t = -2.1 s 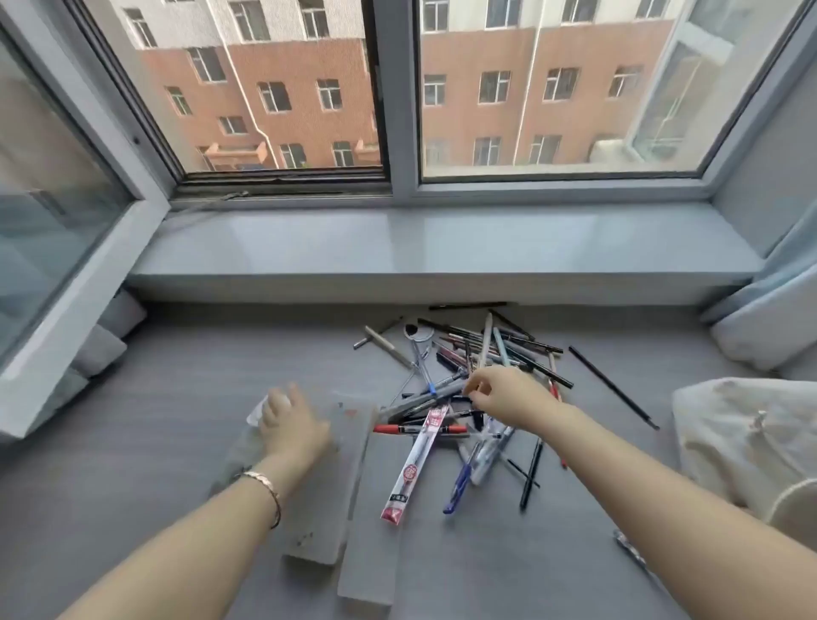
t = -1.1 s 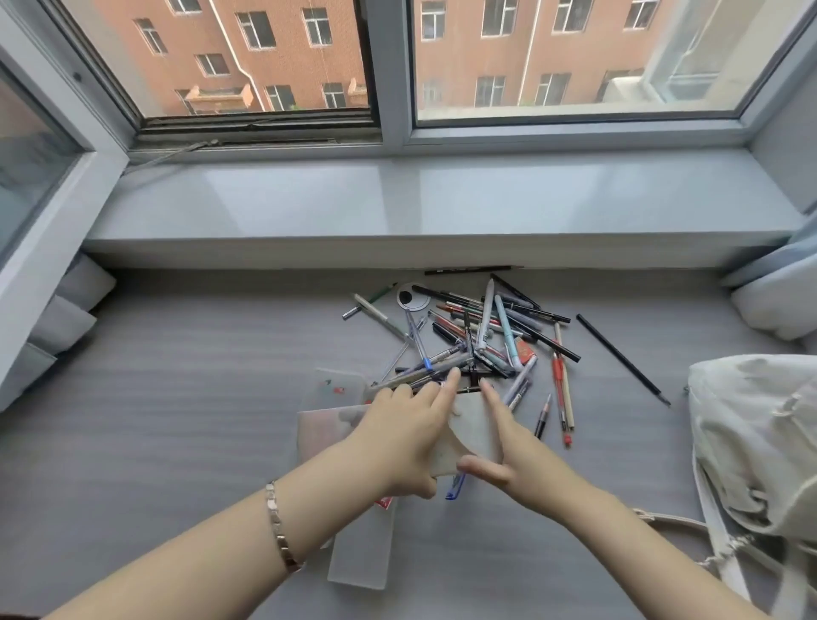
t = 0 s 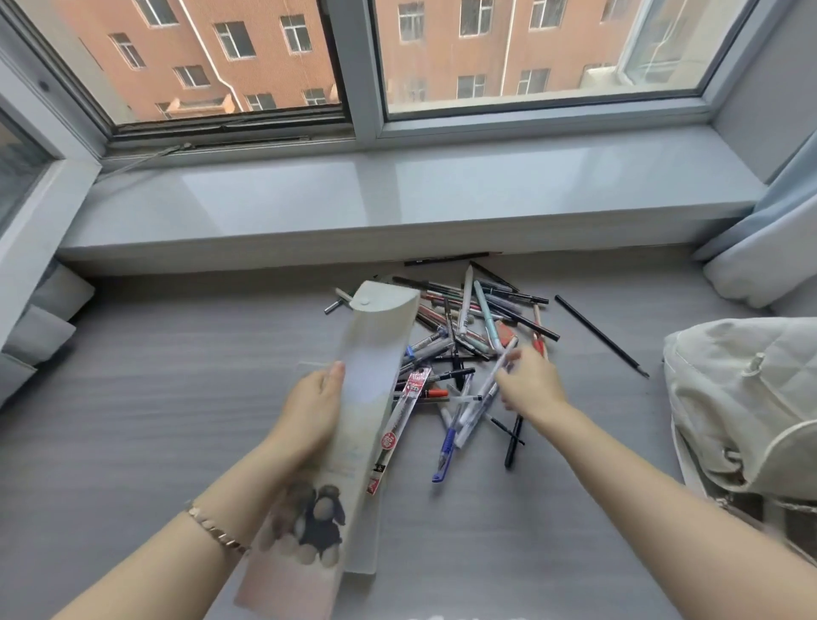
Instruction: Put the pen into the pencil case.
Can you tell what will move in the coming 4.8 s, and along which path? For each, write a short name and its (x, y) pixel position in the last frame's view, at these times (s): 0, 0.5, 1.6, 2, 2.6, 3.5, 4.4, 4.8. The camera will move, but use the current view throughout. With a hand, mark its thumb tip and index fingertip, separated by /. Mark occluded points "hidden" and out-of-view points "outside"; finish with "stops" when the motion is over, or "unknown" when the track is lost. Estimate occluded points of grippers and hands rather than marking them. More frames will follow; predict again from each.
cartoon-print pencil case with snap flap: (338, 447) (333, 446) (378, 469) (366, 469) (295, 461) (339, 458) (318, 459) (336, 461)
bunch of white and clear pens: (483, 394) (452, 360) hidden (327, 389) (277, 382) hidden hidden hidden
red and white refill packet: (398, 430) (398, 430) hidden hidden (395, 432) (367, 351) (338, 363) (361, 364)
pair of red and black markers: (428, 392) (428, 392) (428, 392) (428, 392) (428, 392) hidden (397, 370) (510, 327)
left hand: (340, 359)/(338, 392) (329, 371)/(321, 403) (388, 384)/(385, 417) (365, 373)/(358, 413) (280, 376)/(275, 413) (327, 374)/(337, 409) (293, 377)/(299, 414) (315, 378)/(319, 416)
right hand: (506, 364)/(506, 357) (506, 369)/(486, 356) (477, 299)/(465, 307) (387, 348)/(388, 315) (431, 468)/(404, 446) (351, 405)/(343, 417) (440, 385)/(425, 372) (487, 344)/(481, 343)

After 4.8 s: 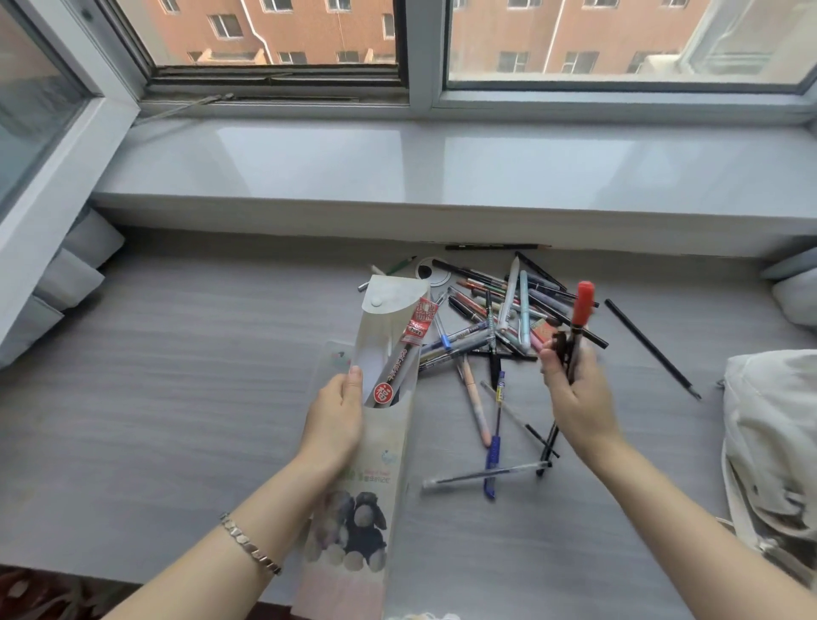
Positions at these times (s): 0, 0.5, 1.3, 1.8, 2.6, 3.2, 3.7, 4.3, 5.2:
cartoon-print pencil case with snap flap: (368, 450) (390, 460) (405, 465) (389, 467) (398, 469) (423, 473) (456, 423) (426, 385) (431, 441)
red and white refill packet: (403, 352) (434, 370) (459, 367) (436, 369) (446, 375) (475, 422) (510, 352) (468, 314) (482, 371)
pair of red and black markers: (574, 332) (574, 358) (432, 377) (419, 381) (429, 384) (461, 405) (494, 339) (454, 300) (458, 362)
clear gel pen with black ink: (485, 476) (485, 476) (485, 476) (488, 520) (568, 342) (469, 405) (495, 344) (456, 315) hidden
blue ballpoint pen: (494, 447) (494, 447) (494, 447) (494, 447) (569, 331) (468, 399) (492, 340) (450, 309) (461, 363)
black brush pen: hidden hidden hidden hidden hidden hidden hidden (558, 290) (552, 359)
left hand: (352, 360)/(354, 401) (381, 371)/(378, 410) (400, 369)/(400, 410) (382, 373)/(381, 414) (390, 374)/(389, 414) (433, 381)/(435, 422) (455, 332)/(452, 371) (415, 312)/(418, 344) (425, 358)/(424, 398)
right hand: (541, 346)/(535, 344) (554, 335)/(545, 335) (475, 377)/(470, 377) (499, 511)/(482, 503) (541, 332)/(534, 331) (464, 355)/(464, 340) (561, 320)/(548, 313) (570, 313)/(567, 301) (523, 308)/(505, 331)

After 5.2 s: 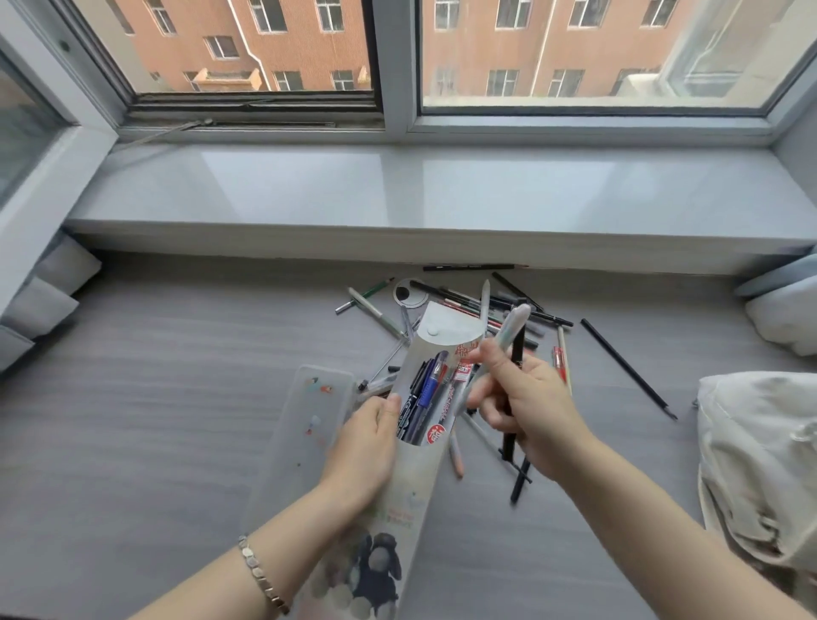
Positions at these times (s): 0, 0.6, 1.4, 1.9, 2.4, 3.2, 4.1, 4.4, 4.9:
cartoon-print pencil case with snap flap: (398, 473) (397, 487) (375, 483) (336, 470) (310, 456) (354, 475) (399, 513) (409, 504) (389, 474)
red and white refill packet: (451, 399) (445, 408) (416, 418) (374, 381) (347, 359) (406, 385) hidden hidden hidden
pair of red and black markers: (416, 396) (409, 389) (400, 380) (351, 371) (323, 353) (380, 378) (441, 404) (454, 399) hidden
blue ballpoint pen: (428, 392) (405, 403) hidden hidden hidden hidden hidden hidden hidden
light blue pen: (495, 349) (415, 407) (383, 402) (341, 390) (312, 374) (366, 398) (421, 423) (434, 416) (410, 387)
black brush pen: (513, 390) (485, 376) (405, 405) (359, 392) (332, 374) (387, 400) hidden hidden hidden
bunch of peach and grey pens: (456, 454) (456, 454) (456, 454) (438, 394) (408, 385) (512, 312) (456, 421) (462, 424) (432, 404)
left hand: (394, 387)/(391, 428) (386, 396)/(395, 436) (364, 392)/(372, 429) (315, 386)/(330, 420) (285, 372)/(304, 403) (340, 390)/(353, 419) (404, 411)/(400, 453) (413, 405)/(415, 441) (394, 379)/(395, 417)
right hand: (484, 339)/(467, 361) (489, 343)/(487, 307) (418, 372)/(415, 346) (447, 421)/(449, 389) (417, 388)/(398, 382) (502, 289)/(495, 294) (464, 364)/(463, 340) (479, 363)/(477, 334) (440, 358)/(434, 340)

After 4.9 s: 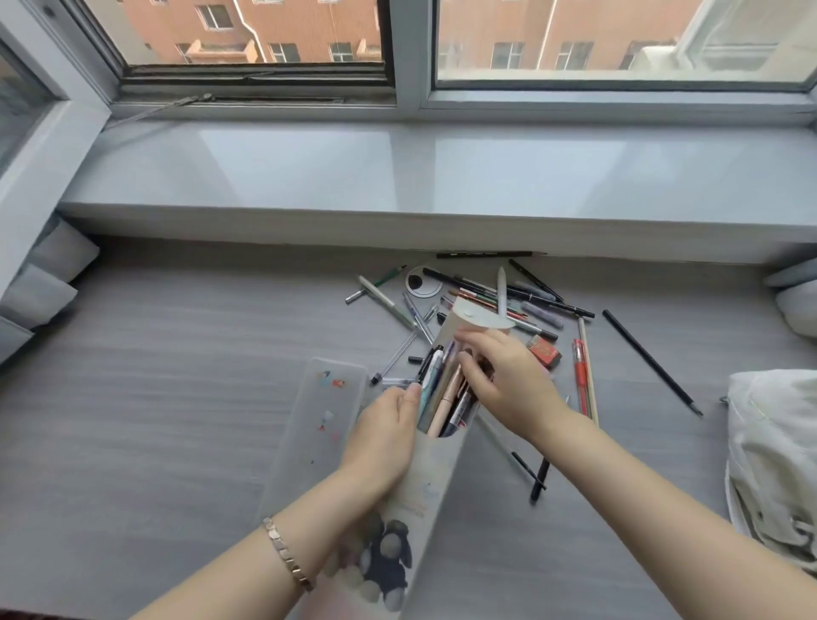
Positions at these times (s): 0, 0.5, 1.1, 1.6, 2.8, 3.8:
cartoon-print pencil case with snap flap: (408, 473) (332, 395) (315, 377) (321, 390) (435, 511) (445, 529)
red and white refill packet: hidden (360, 284) (341, 274) (358, 281) (506, 395) hidden
light blue pen: (429, 384) (318, 316) (300, 301) (314, 309) (437, 404) (468, 420)
bunch of peach and grey pens: (449, 399) (340, 318) (320, 305) (334, 313) (456, 429) (483, 448)
clear pen with blue cap: (419, 320) (414, 305) (384, 265) (414, 240) (599, 392) (505, 455)
pale grey-green pen: (386, 302) (386, 302) (386, 302) (410, 256) (488, 439) (520, 478)
left hand: (412, 375)/(413, 414) (304, 314)/(318, 349) (284, 299)/(298, 334) (298, 304)/(309, 340) (422, 410)/(415, 461) (449, 430)/(448, 472)
right hand: (460, 352)/(452, 333) (434, 328)/(423, 310) (388, 266)/(396, 284) (415, 256)/(422, 198) (625, 323)/(607, 309) (520, 374)/(525, 341)

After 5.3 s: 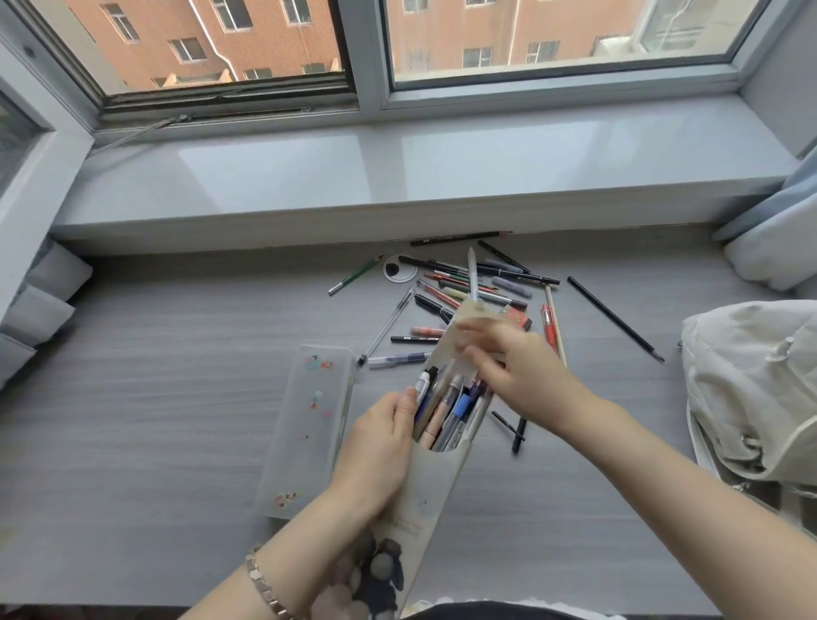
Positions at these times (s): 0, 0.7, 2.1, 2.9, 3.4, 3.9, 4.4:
cartoon-print pencil case with snap flap: (415, 473) (409, 465) (434, 448) (440, 395) (418, 409) (439, 446) (439, 438)
red and white refill packet: hidden hidden (514, 369) (535, 378) hidden hidden hidden
light blue pen: (423, 389) (417, 384) (444, 373) hidden hidden hidden hidden
bunch of peach and grey pens: (440, 413) (436, 406) (463, 393) (489, 359) hidden hidden hidden
clear pen with blue cap: (454, 415) (453, 411) (473, 402) (491, 377) hidden hidden hidden
left hand: (409, 381)/(408, 425) (403, 376)/(406, 407) (461, 380)/(407, 343) (416, 450)/(384, 373) (391, 452)/(387, 365) (402, 466)/(414, 389) (379, 460)/(419, 398)
right hand: (466, 343)/(449, 319) (469, 376)/(465, 365) (462, 352)/(467, 348) (484, 382)/(508, 329) (470, 431)/(493, 353) (491, 441)/(486, 434) (495, 440)/(498, 438)

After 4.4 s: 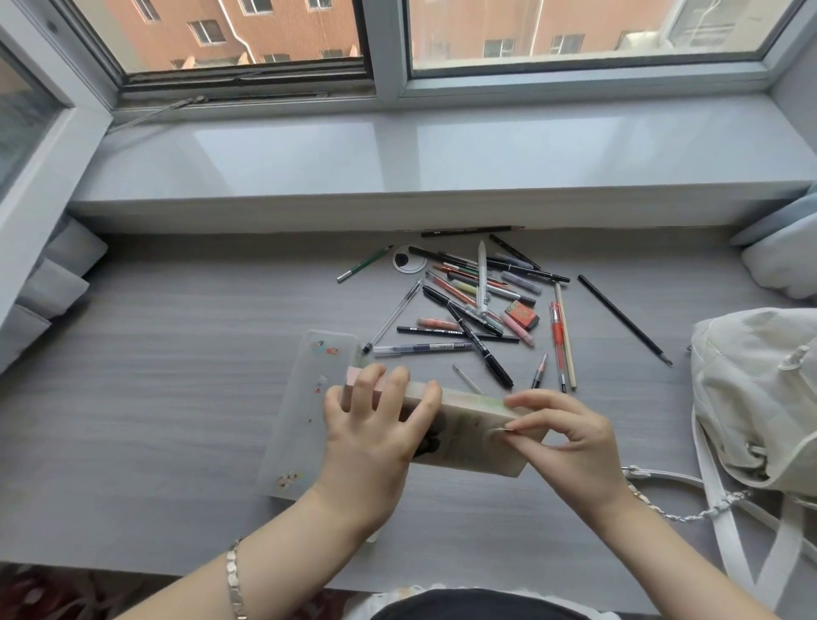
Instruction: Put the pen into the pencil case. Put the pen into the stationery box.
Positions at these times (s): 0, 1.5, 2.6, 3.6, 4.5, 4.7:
cartoon-print pencil case with snap flap: (440, 426) (239, 395) stops
translucent hinged stationery box: (306, 414) (306, 414) (454, 406) (440, 412) (420, 410) (419, 411)
red gel pen: (559, 346) (559, 346) (559, 346) (559, 346) (576, 338) (573, 331)
black sharpened pencil: (540, 372) (540, 372) (540, 372) (540, 372) (540, 372) (554, 394)
plain wooden pencil: (566, 336) (566, 336) (566, 336) (566, 336) (566, 336) (580, 322)
left hand: (381, 446)/(423, 386) (270, 407)/(214, 403) (479, 396)/(431, 336) (362, 344)/(386, 363) (343, 341)/(357, 374) (342, 341)/(356, 374)
right hand: (497, 432)/(500, 430) (435, 390)/(423, 379) (464, 365)/(450, 357) (497, 370)/(477, 355) (528, 380)/(551, 367) (536, 364)/(543, 362)

